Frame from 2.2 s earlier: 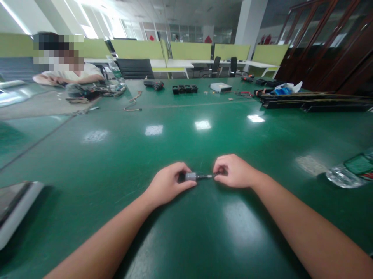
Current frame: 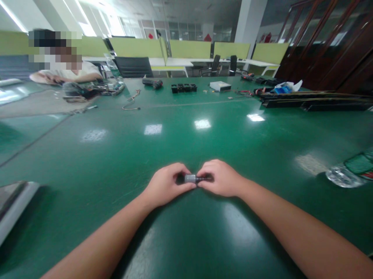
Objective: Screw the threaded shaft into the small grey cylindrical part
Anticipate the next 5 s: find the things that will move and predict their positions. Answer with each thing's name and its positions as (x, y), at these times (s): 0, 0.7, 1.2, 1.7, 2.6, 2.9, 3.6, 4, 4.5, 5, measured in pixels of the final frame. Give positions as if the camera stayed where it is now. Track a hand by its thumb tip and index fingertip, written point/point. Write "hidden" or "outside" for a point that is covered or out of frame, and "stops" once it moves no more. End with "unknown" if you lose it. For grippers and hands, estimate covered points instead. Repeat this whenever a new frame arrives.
right hand: (199, 185)/(197, 181) (202, 184)/(199, 181) (203, 184)/(200, 182) (204, 184)/(203, 181) (209, 181)/(210, 179) (212, 181)/(212, 179) (216, 178)/(216, 176) (205, 182)/(196, 168) (206, 182)/(198, 172) (203, 183)/(198, 176)

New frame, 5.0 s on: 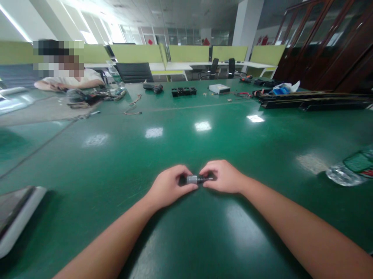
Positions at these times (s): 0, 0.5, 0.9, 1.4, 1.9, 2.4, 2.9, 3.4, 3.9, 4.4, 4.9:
right hand: (205, 184)/(200, 178) (201, 184)/(199, 182) (202, 184)/(200, 182) (203, 185)/(202, 182) (206, 184)/(205, 182) (212, 183)/(210, 181) (214, 183)/(213, 182) (219, 180)/(217, 178) (205, 184)/(198, 171) (207, 185)/(200, 175) (204, 186)/(200, 180)

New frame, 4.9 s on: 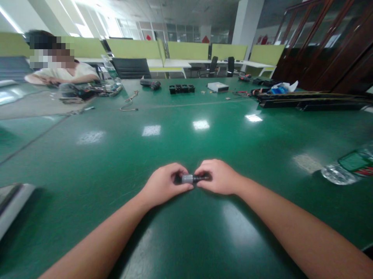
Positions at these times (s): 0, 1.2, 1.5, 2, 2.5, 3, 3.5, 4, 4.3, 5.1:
right hand: (199, 184)/(196, 178) (197, 183)/(195, 181) (200, 182)/(196, 181) (201, 183)/(199, 181) (205, 182)/(204, 181) (208, 182)/(208, 181) (214, 178)/(212, 179) (211, 179)/(209, 179) (204, 184)/(193, 170) (198, 182)/(193, 176)

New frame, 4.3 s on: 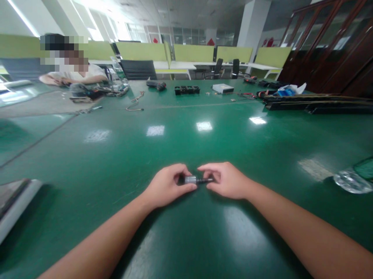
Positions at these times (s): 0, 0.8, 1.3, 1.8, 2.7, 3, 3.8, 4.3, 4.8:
right hand: (208, 186)/(197, 172) (202, 184)/(197, 178) (202, 185)/(199, 182) (203, 184)/(201, 182) (204, 185)/(203, 182) (206, 185)/(206, 182) (210, 184)/(210, 182) (215, 182)/(214, 181) (218, 182)/(217, 180)

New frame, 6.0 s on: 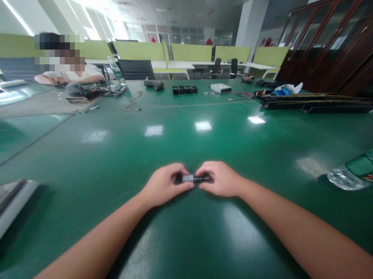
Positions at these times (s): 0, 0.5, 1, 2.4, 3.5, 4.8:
right hand: (202, 186)/(196, 179) (199, 184)/(196, 181) (200, 184)/(198, 182) (202, 185)/(200, 182) (204, 184)/(204, 182) (217, 179)/(215, 177)

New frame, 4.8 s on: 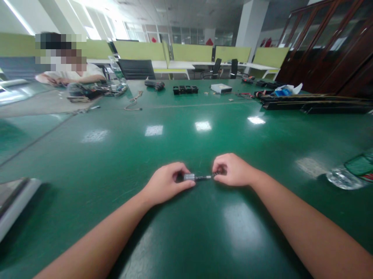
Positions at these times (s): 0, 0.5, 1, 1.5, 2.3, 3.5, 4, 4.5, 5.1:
right hand: (217, 178)/(216, 176) (207, 181)/(206, 178) (205, 182)/(197, 170) (206, 182)/(196, 172) (200, 183)/(197, 178) (199, 183)/(196, 180) (200, 183)/(198, 180) (202, 182)/(199, 180) (201, 181)/(201, 179)

